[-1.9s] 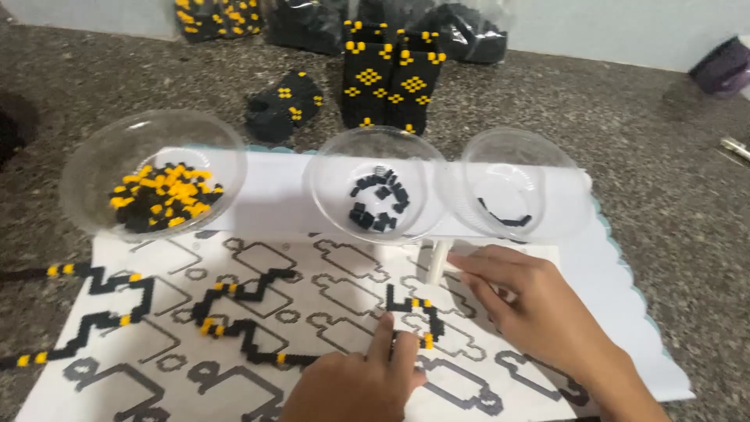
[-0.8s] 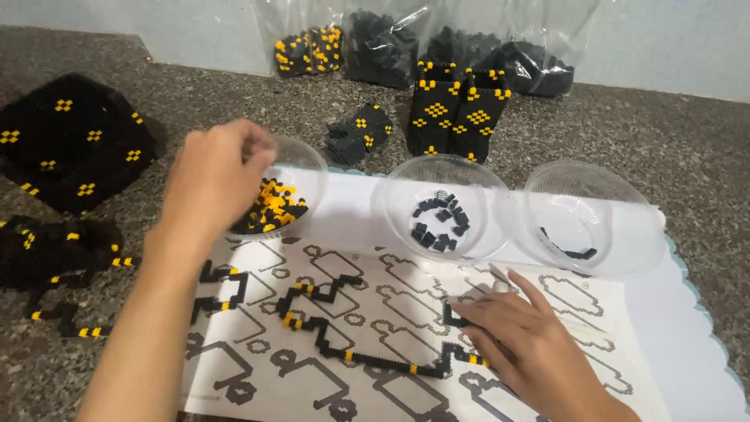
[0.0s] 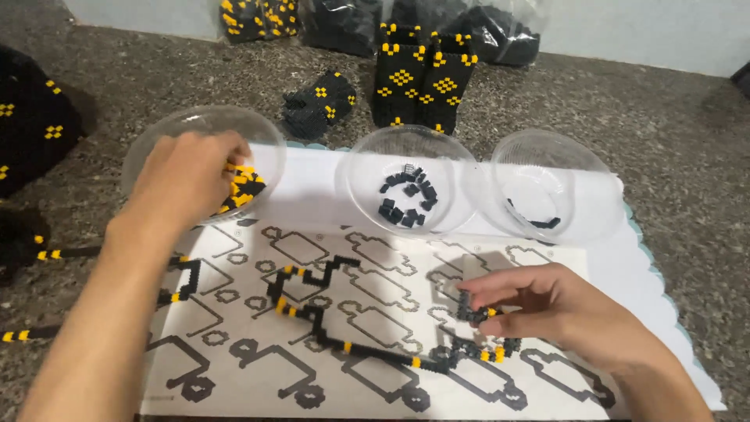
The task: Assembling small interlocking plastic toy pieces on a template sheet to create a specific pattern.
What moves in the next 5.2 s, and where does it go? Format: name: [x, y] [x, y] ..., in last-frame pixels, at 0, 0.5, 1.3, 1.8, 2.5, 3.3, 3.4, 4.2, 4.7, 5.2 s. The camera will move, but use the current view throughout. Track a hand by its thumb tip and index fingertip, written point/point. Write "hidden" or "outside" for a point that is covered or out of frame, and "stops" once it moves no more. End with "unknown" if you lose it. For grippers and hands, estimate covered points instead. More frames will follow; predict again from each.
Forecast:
black and yellow block outline, partly built: [381, 355] [381, 352] [377, 351] [372, 350] [369, 352] [377, 351] [378, 351] [409, 348] [398, 347] [397, 348]
tiny black block: hidden hidden [234, 157] [355, 186] [385, 210] [437, 247] [438, 250] [449, 283] stops
left hand: [211, 173]/[244, 159] [208, 171]/[240, 163] [231, 159]/[236, 151] [356, 210]/[362, 176] [377, 220]/[383, 200] [430, 256]/[439, 242] [431, 260]/[440, 246] [443, 285]/[451, 280] stops
right hand: [486, 331]/[456, 291] [481, 324]/[456, 288] [476, 313]/[453, 288] [469, 307]/[447, 291] [461, 305]/[445, 286] [459, 293]/[446, 290] [459, 293]/[448, 291] [464, 297]/[446, 283] stops

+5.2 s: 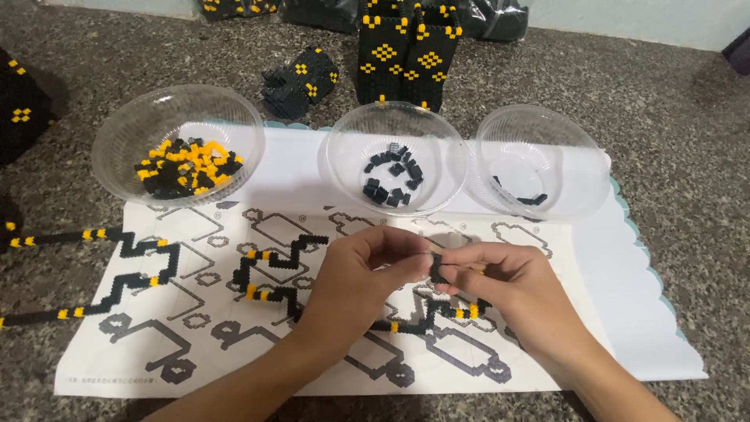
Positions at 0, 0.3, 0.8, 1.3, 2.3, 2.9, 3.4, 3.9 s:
small white plastic hammer: hidden hidden [458, 240] [466, 246] [479, 255] [445, 244] [441, 262] [441, 263]
black and yellow block outline, partly built: [380, 325] [380, 326] [372, 328] [366, 329] stops
left hand: [429, 262]/[429, 253] [429, 263]/[430, 252] [427, 261]/[426, 255] [423, 261]/[424, 246] [361, 326]/[360, 314] [358, 336]/[354, 317] stops
right hand: [453, 275]/[435, 262] [451, 272]/[434, 262] [442, 275]/[427, 269] [438, 273]/[418, 254] [498, 270]/[489, 250] [474, 264]/[447, 238] [471, 288]/[434, 253] [468, 286]/[441, 272]

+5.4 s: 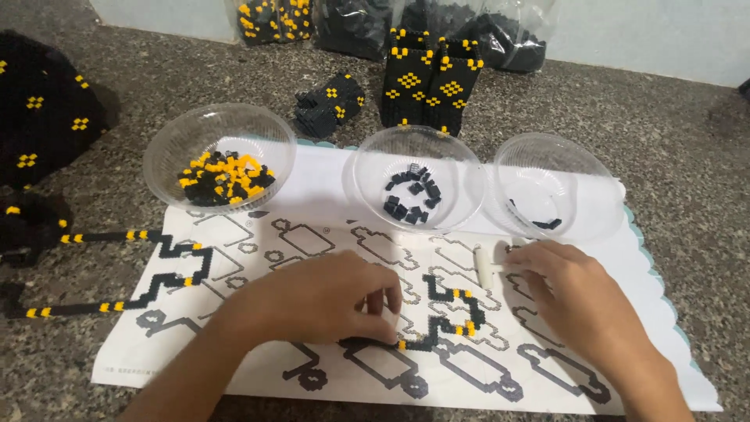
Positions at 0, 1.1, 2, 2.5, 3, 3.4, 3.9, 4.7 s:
small white plastic hammer: [499, 268] [516, 282] stops
left hand: [395, 339]/[386, 320] [365, 189]/[364, 187] [370, 193]/[370, 185] [363, 188]/[365, 182] [366, 190]/[366, 186] stops
right hand: [528, 277]/[507, 266] [539, 258]/[526, 253] [573, 198]/[566, 192] [555, 221]/[547, 213] [546, 232]/[539, 214] [557, 216]/[543, 199] [553, 213]/[539, 204] [544, 233]/[536, 225]

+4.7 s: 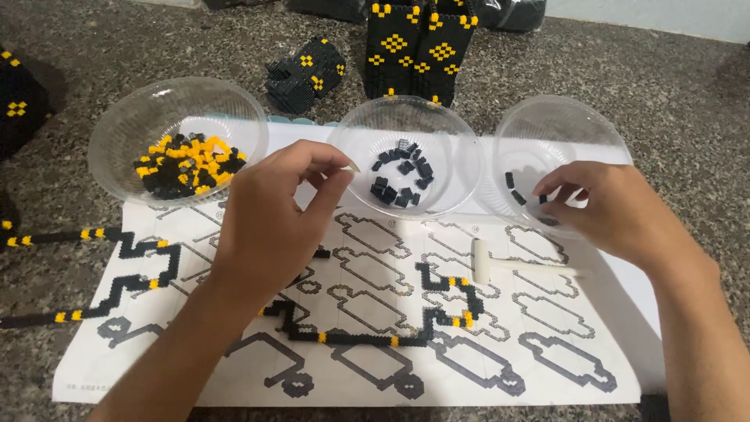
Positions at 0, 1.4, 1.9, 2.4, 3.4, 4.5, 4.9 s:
short black block strip: [544, 199] [412, 238] [403, 221] [359, 176] [359, 188] [351, 182] [352, 183]
left hand: [348, 173]/[347, 169] [406, 248]/[414, 220] [397, 234]/[401, 219] [355, 188]/[365, 171] [363, 198]/[370, 178] [356, 193]/[366, 179] [353, 191]/[363, 178]
right hand: [545, 209]/[536, 201] [436, 272]/[433, 256] [424, 296]/[420, 265] [433, 296]/[416, 253] [446, 284]/[434, 256] [445, 274]/[429, 255] [445, 274]/[429, 255]

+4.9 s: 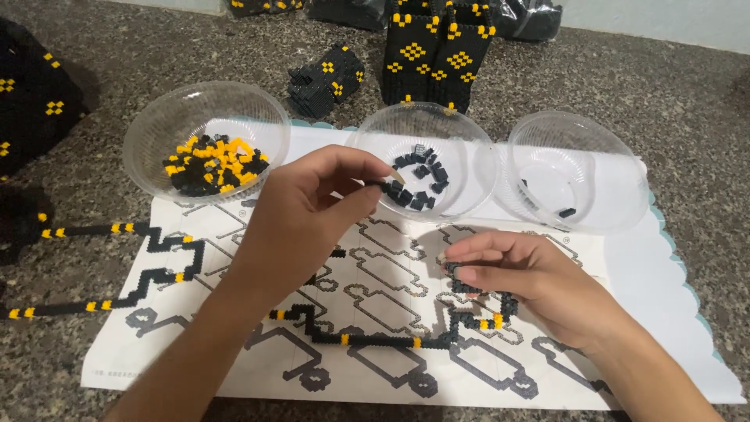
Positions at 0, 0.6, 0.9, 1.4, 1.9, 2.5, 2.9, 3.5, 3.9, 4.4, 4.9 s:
black and yellow block outline, partly built: [380, 341] [380, 341] [393, 331] [418, 316] [420, 318] [379, 309] [375, 330] [371, 333] [377, 333] stops
short black block strip: [376, 184] [382, 172] [366, 177] [360, 206] [362, 206] [364, 190] [392, 200] [438, 245] [447, 258] stops
left hand: [378, 192]/[388, 180] [371, 180]/[380, 169] [358, 179]/[368, 172] [354, 203]/[365, 205] [357, 202]/[366, 204] [356, 185]/[363, 194] [381, 205]/[395, 197] [429, 247]/[436, 248] [439, 259]/[446, 260] [436, 259]/[443, 257] [434, 261]/[440, 263]
right hand: [462, 276]/[446, 257] [463, 278]/[446, 257] [478, 269]/[460, 246] [500, 249]/[481, 233] [502, 250]/[483, 232] [473, 271]/[458, 247] [469, 278]/[450, 253] [457, 279]/[448, 252] [453, 278]/[443, 250] stops

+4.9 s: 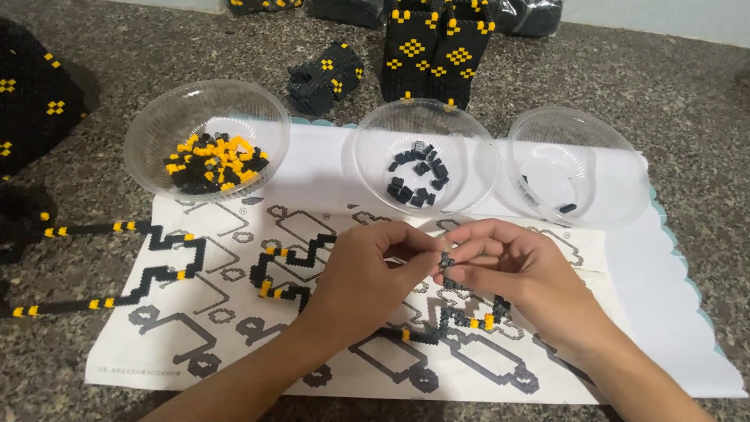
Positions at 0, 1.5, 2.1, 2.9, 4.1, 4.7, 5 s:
small white plastic hammer: hidden hidden hidden hidden hidden [531, 264] [499, 266]
black and yellow block outline, partly built: [382, 333] [372, 336] [371, 340] [366, 354] [378, 333] [365, 343] [343, 352]
short black block strip: [445, 257] [445, 267] [442, 274] [443, 275] [452, 267] [425, 273] [414, 276]
left hand: [434, 257]/[439, 260] [434, 269]/[436, 275] [433, 278]/[435, 243] [432, 280]/[436, 251] [449, 264]/[449, 260] [424, 274]/[425, 270] [475, 383]/[444, 340]
right hand: [457, 275]/[442, 245] [446, 283]/[439, 239] [443, 284]/[435, 240] [443, 286]/[434, 244] [445, 277]/[445, 248] [549, 279]/[547, 260] [527, 288]/[510, 267]

